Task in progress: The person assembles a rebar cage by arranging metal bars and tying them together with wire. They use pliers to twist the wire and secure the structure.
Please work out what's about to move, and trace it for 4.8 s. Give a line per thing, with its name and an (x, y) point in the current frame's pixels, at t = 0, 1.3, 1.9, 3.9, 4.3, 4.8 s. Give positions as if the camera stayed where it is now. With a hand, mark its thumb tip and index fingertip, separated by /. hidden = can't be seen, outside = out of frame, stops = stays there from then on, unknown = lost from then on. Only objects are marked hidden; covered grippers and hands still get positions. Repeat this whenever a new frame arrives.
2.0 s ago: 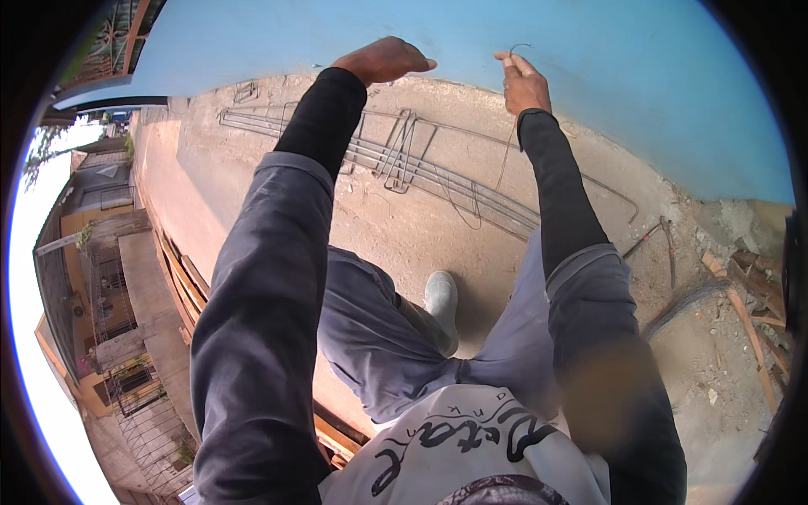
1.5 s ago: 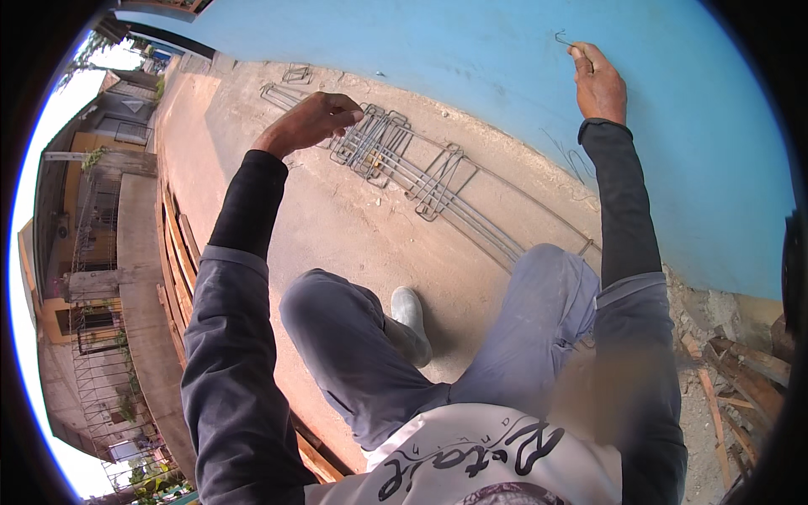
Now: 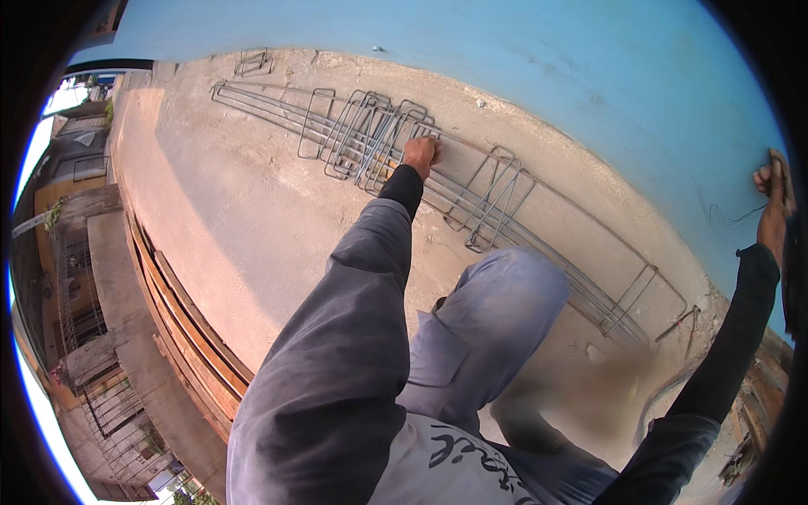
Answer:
thin tie wire: (747, 212) (746, 218) (552, 255) (552, 294) (565, 309) (562, 316)
rectangular rebar stirrup: (505, 212) (505, 212) (505, 212) (580, 257) (590, 271) (578, 264)
left hand: (433, 138)/(440, 136) (384, 117)/(377, 117) (432, 149)/(424, 147) (604, 225)/(598, 214) (618, 240)/(611, 225) (612, 231)/(607, 224)

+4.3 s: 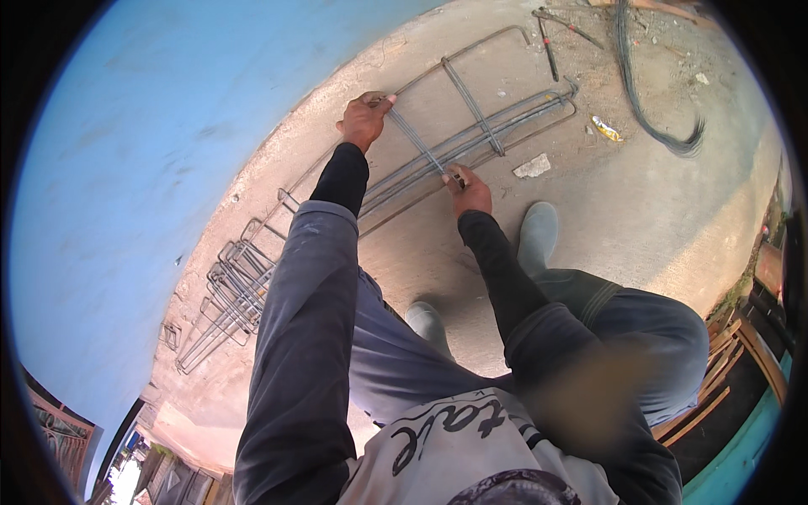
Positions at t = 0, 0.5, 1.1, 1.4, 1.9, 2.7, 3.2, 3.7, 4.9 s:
thin tie wire: (452, 186) (474, 182) (472, 184) (470, 198) (433, 200) (444, 193) (445, 190) (437, 188) (433, 188)
rectangular rebar stirrup: (418, 143) (410, 152) (402, 154) (401, 154) (401, 150) (404, 145) (403, 143) (396, 143) (393, 144)
left hand: (393, 99)/(380, 99) (383, 102)/(380, 102) (373, 108)/(371, 114) (375, 106)/(372, 113) (371, 112)/(369, 107) (397, 127)/(403, 134) (425, 165)/(428, 174) (431, 179)/(430, 186) (429, 181)/(430, 186)
right hand: (443, 179)/(448, 168) (495, 148)/(498, 152) (490, 143)/(492, 148) (491, 142)/(492, 151) (423, 192)/(435, 187) (434, 182)/(440, 176) (435, 186)/(442, 179) (432, 182)/(436, 182) (429, 186)/(435, 184)

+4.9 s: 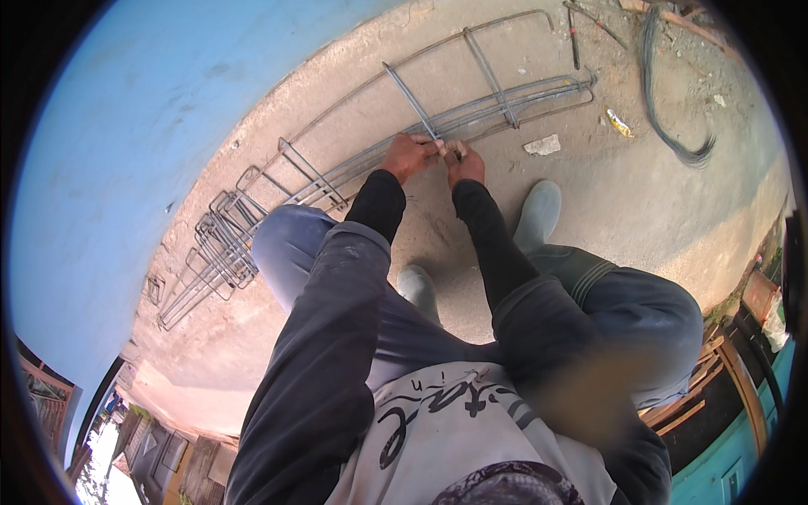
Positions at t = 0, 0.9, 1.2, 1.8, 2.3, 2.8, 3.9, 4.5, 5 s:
thin tie wire: (444, 153) (462, 160) (449, 166) (448, 177) (445, 156) (451, 158) stops
left hand: (442, 144)/(441, 150) (443, 144)/(438, 151) (441, 143)/(434, 152) (441, 145)/(437, 152) (444, 144)/(440, 152) (447, 167)/(446, 150) (435, 148)/(434, 142) (442, 151)/(441, 147) (444, 158)/(446, 150)
right hand: (441, 150)/(447, 149) (469, 165)/(466, 164) (452, 152)/(448, 153) (444, 147)/(445, 149) (439, 156)/(452, 150) (444, 156)/(460, 150) (441, 156)/(452, 150) (447, 158)/(455, 152) (448, 154)/(461, 150)

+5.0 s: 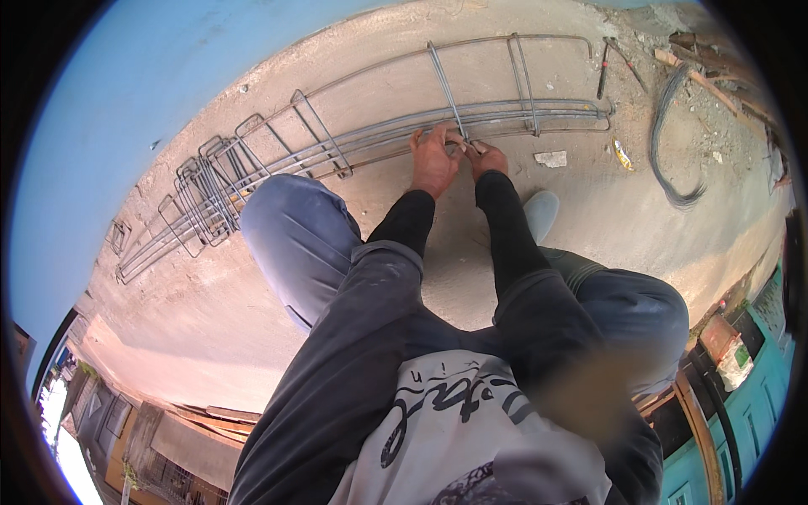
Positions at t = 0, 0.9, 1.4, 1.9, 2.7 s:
thin tie wire: (466, 146) (465, 144) (465, 130) (478, 150) (448, 152)
left hand: (460, 147)/(464, 139) (454, 146)/(459, 138) (468, 145)/(457, 134) (468, 145)/(458, 140) (452, 157)/(449, 154)
right hand: (462, 144)/(473, 143) (471, 162)/(479, 160) (467, 124)/(470, 118) (482, 161)/(481, 162) (592, 79)/(595, 83)

